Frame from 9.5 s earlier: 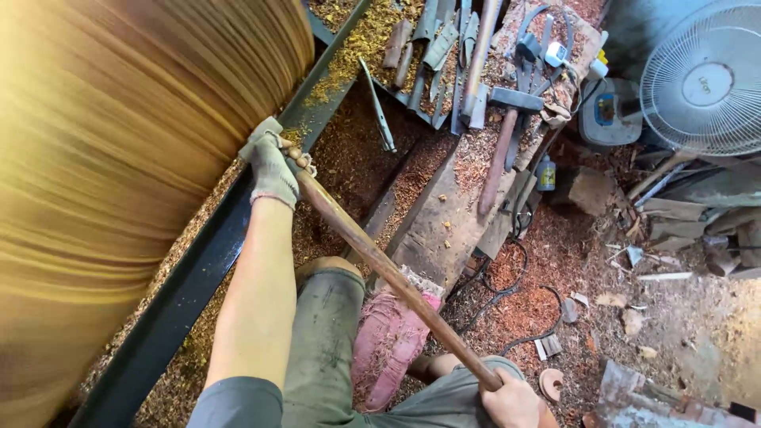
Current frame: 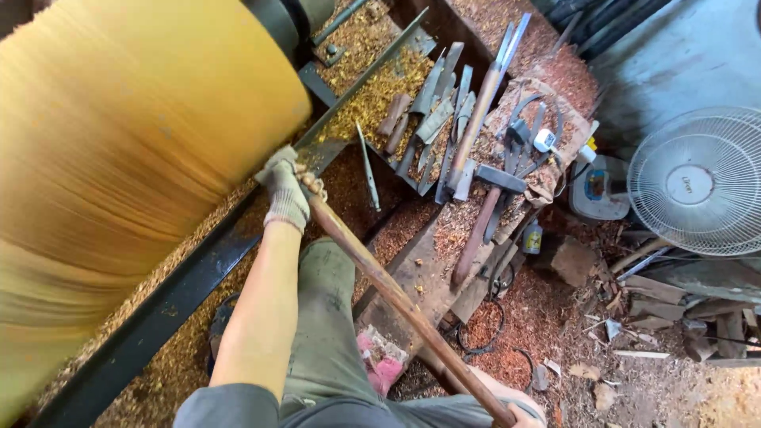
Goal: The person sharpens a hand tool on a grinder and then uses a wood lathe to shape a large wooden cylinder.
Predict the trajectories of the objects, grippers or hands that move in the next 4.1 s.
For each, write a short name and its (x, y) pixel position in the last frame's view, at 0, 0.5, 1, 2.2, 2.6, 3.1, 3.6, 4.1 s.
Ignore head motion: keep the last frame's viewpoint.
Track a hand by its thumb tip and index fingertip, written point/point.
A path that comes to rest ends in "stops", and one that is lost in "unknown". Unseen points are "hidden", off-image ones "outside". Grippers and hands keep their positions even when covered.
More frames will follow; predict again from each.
left hand: (294, 161)/(297, 172) (296, 147)/(300, 166) (297, 153)/(300, 164) (297, 155)/(298, 162) (293, 153)/(297, 162) (294, 159)/(292, 168) (285, 167)/(282, 178) (284, 163)/(285, 173)

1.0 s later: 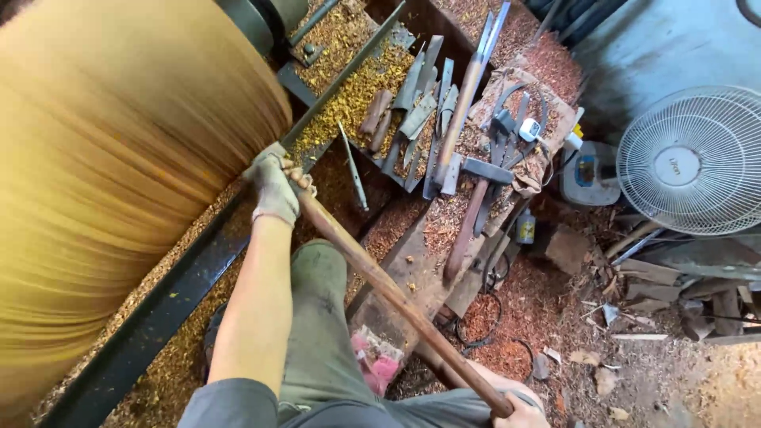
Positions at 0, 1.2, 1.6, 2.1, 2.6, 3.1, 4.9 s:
left hand: (281, 155)/(285, 167) (281, 157)/(283, 165) (277, 156)/(281, 165) (278, 162)/(277, 172) (270, 171)/(267, 182) (269, 166)/(271, 176) (272, 164)/(276, 174)

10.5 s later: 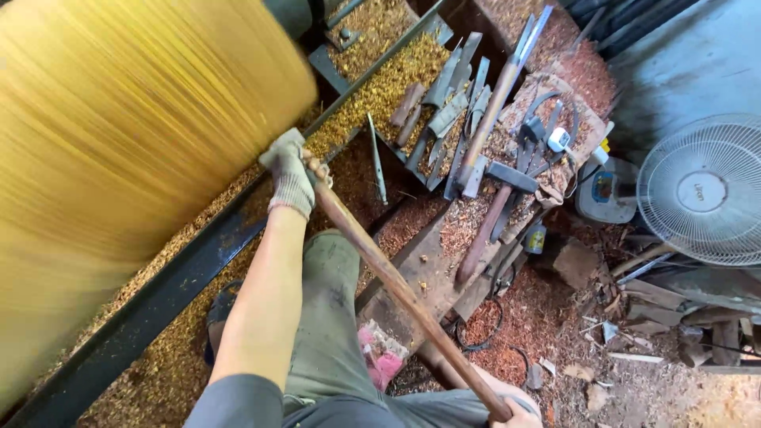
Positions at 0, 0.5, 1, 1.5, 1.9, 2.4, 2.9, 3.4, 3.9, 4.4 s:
long wooden-handled turning chisel: (397, 284) (402, 281) (405, 282) (408, 269) (408, 269) (404, 272) (404, 272) (406, 267) stops
left hand: (298, 144)/(303, 159) (304, 135)/(312, 151) (317, 129)/(320, 149) (332, 126)/(334, 133) (335, 123)/(331, 134) (325, 128)/(328, 136) (323, 125)/(323, 139) (331, 125)/(331, 134) (344, 116)/(345, 124) (336, 119)/(342, 128)

